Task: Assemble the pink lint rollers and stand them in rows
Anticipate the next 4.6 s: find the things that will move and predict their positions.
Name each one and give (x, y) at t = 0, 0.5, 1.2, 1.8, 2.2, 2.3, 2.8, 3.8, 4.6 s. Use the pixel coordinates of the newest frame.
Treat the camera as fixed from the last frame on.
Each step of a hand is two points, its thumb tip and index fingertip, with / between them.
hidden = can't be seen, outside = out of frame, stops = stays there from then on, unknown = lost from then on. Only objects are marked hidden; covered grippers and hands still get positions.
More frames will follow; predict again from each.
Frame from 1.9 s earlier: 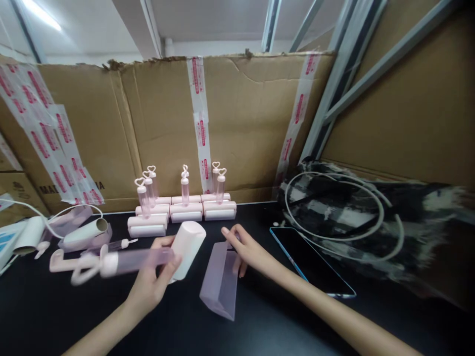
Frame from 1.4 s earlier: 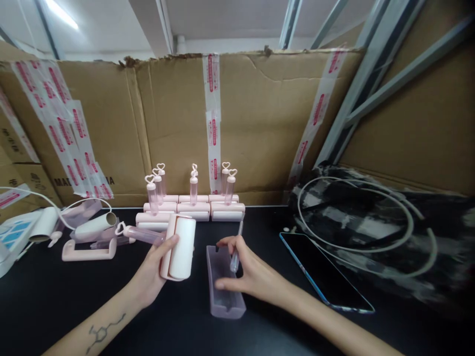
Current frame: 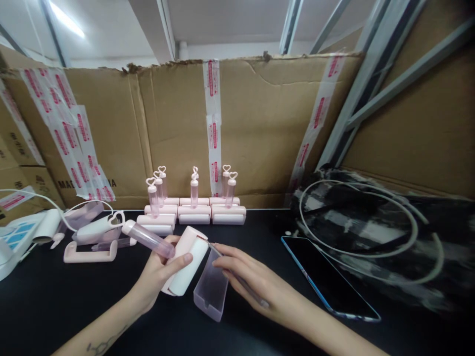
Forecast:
clear-handled screwdriver: (241, 278) (231, 276) (244, 255) (255, 262) (261, 247) (260, 244) (272, 241) (276, 272) (279, 279)
pink lint roller frame: (180, 252) (181, 251) (194, 264) (187, 267) (155, 243) (160, 245) (174, 249) (175, 254) (174, 254)
heart-topped roller handle: (145, 236) (142, 239) (149, 251) (143, 247) (111, 223) (124, 225) (136, 227) (148, 226) (147, 225)
white lint roll: (189, 268) (188, 269) (208, 286) (207, 288) (218, 252) (217, 251) (201, 258) (197, 270) (197, 270)
left hand: (193, 254)/(191, 242) (190, 251)/(189, 238) (208, 264)/(205, 250) (187, 251)/(189, 239) (167, 232)/(166, 224) (176, 239)/(175, 230) (187, 257)/(178, 232) (189, 265)/(183, 244) (188, 263)/(182, 245)
right hand: (230, 276)/(212, 266) (228, 283)/(211, 273) (223, 258)/(240, 258) (236, 262)/(254, 265) (240, 243)/(254, 245) (241, 241)/(252, 245) (271, 232)/(253, 231) (253, 255)/(259, 289) (262, 263)/(264, 295)

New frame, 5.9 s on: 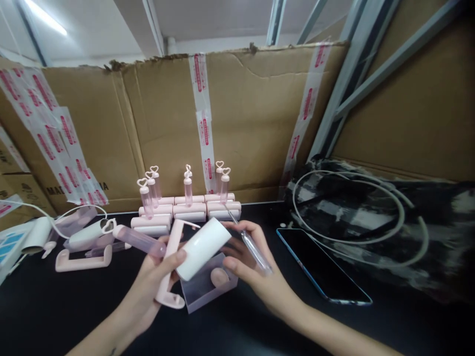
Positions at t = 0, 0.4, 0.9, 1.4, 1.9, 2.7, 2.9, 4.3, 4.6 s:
clear-handled screwdriver: (251, 244) (233, 284) (277, 262) (279, 278) (276, 270) (232, 254) (249, 238) hidden hidden
pink lint roller frame: (170, 260) (173, 268) (153, 259) (159, 263) (154, 260) (158, 260) (172, 260) (181, 251) (215, 293)
heart-topped roller handle: (137, 239) (133, 249) (139, 227) (148, 229) (139, 226) (127, 229) (132, 240) hidden hidden
white lint roll: (203, 249) (211, 253) (188, 266) (187, 276) (184, 271) (210, 260) (218, 245) stops
translucent purple roller cover: (208, 284) (208, 284) (208, 284) (208, 284) (208, 284) (209, 270) (217, 251) stops
left hand: (186, 249)/(177, 230) (188, 257)/(181, 233) (167, 261)/(169, 232) (167, 271)/(175, 237) (164, 266)/(170, 235) (169, 247)/(175, 243) (178, 256)/(181, 241) (177, 258)/(181, 239) (200, 295)/(209, 277)
right hand: (227, 257)/(238, 231) (217, 284)/(206, 268) (261, 244)/(260, 276) (257, 263)/(263, 293) (255, 254)/(261, 281) (220, 272)/(218, 252) (235, 235)/(231, 228) unknown

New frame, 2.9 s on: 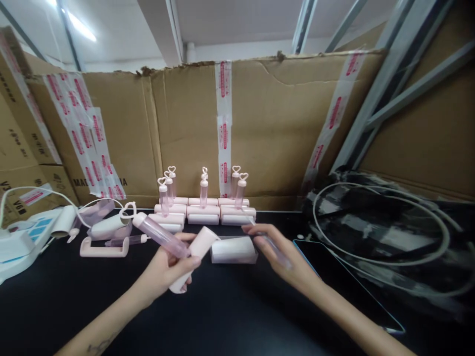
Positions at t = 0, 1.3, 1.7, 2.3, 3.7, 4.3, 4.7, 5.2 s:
clear-handled screwdriver: (269, 245) hidden hidden outside hidden hidden (273, 272) (280, 329)
pink lint roller frame: (191, 258) (195, 252) (231, 300) (219, 306) (128, 276) stops
heart-topped roller handle: (157, 234) hidden hidden outside (167, 241) stops
white lint roll: (232, 249) (231, 251) (231, 251) (218, 264) (140, 251) stops
translucent purple roller cover: (235, 255) (233, 258) (233, 258) (219, 272) (140, 259) stops
pink lint roller frame: (238, 211) (238, 211) (238, 211) (238, 211) (232, 257) (234, 237) (203, 305) (212, 313)
heart-topped roller handle: (240, 191) (240, 191) (240, 191) (240, 191) (238, 229) (332, 242) (242, 342) (248, 343)
white lint roll: (238, 220) (238, 220) (238, 220) (238, 220) (233, 272) (243, 230) (184, 303) (192, 308)
translucent purple roller cover: (238, 222) (238, 222) (238, 222) (238, 222) (233, 276) (219, 264) (224, 261) (224, 261)
left hand: (197, 255)/(198, 241) (192, 257)/(195, 239) (215, 297)/(224, 280) (203, 296)/(212, 291) (209, 302)/(199, 256) (210, 277)/(197, 238) (204, 258)/(211, 252) (216, 278)/(216, 270)

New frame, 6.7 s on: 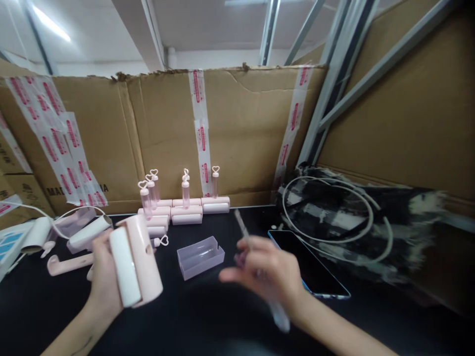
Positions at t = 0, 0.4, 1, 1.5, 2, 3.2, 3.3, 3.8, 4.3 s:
clear-handled screwdriver: (261, 275) (235, 241) (242, 282) (254, 226) (245, 267) (246, 259) (244, 258) (245, 260) (251, 250)
pink lint roller frame: (181, 290) (178, 286) (209, 308) (238, 240) (244, 230) stops
heart-topped roller handle: (242, 259) (264, 273) stops
white lint roll: (161, 290) (158, 287) (177, 300) (182, 265) (192, 249) (183, 238) (182, 236) (182, 236) (176, 232)
round pink end cap: hidden hidden (175, 269) (185, 264) hidden (209, 256) stops
right hand: (225, 263)/(237, 262) (226, 242)/(225, 240) (213, 274)/(207, 265) (246, 217)/(249, 217) (229, 263)/(218, 263) (229, 248)/(221, 252) (229, 250)/(221, 253) (229, 252)/(220, 255) (234, 233)/(231, 245)

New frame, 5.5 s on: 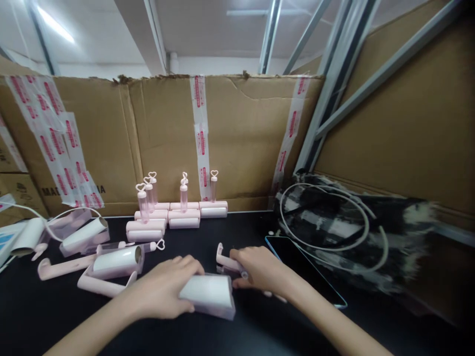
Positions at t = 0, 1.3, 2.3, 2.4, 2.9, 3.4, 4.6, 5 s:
clear-handled screwdriver: (234, 265) (253, 170) (230, 248) (230, 243) (217, 250) (248, 255) (227, 273) (218, 274)
pink lint roller frame: (222, 257) hidden (216, 213) stops
white lint roll: (206, 291) (239, 218) (235, 217) stops
translucent purple roller cover: (212, 302) (240, 223) (235, 221) stops
pink lint roller frame with heart handle: (213, 199) (237, 171) (191, 255) (187, 254) (164, 239) stops
white lint roll: (214, 212) (228, 188) (193, 275) (193, 275) (185, 258) (179, 259) (180, 261) (180, 255)
translucent purple roller cover: (214, 215) (228, 192) (194, 280) (193, 281) (191, 272) (193, 266) stops
left hand: (192, 303)/(206, 277) (240, 228)/(226, 210) (188, 284)/(190, 256) (195, 273)/(190, 251) (175, 241)/(176, 235) (175, 237)/(176, 237) (174, 238)/(175, 237) (173, 236)/(173, 234)
right hand: (235, 278)/(235, 261) (234, 169)/(241, 171) (206, 248)/(205, 245) (209, 262)/(207, 237) (204, 280)/(196, 237) (242, 242)/(227, 249) (213, 266)/(203, 269) (211, 264)/(203, 265)

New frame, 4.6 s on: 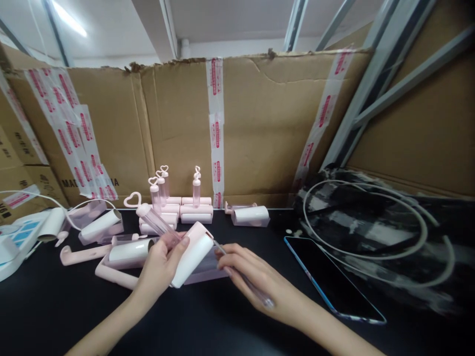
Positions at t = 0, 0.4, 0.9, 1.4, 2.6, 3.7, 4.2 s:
clear-handled screwdriver: (245, 278) (235, 277) (273, 256) (253, 241) (262, 247) (235, 235) (229, 248)
pink lint roller frame with heart handle: (174, 237) (173, 236) (168, 232) (183, 240) (162, 225) (155, 231) (162, 233)
white lint roll: (193, 259) (193, 253) (188, 246) (206, 266) (186, 245) (180, 233) (205, 238)
left hand: (187, 236)/(187, 234) (186, 234)/(185, 231) (179, 226)/(180, 228) (194, 238)/(199, 230) (186, 242)/(172, 221) (175, 227)/(173, 223) (182, 237)/(177, 222)
right hand: (230, 269)/(218, 271) (227, 266)/(217, 266) (244, 243)/(240, 246) (224, 243)/(241, 237) (247, 237)/(241, 243) (220, 223)/(228, 241) (201, 253)/(215, 242)

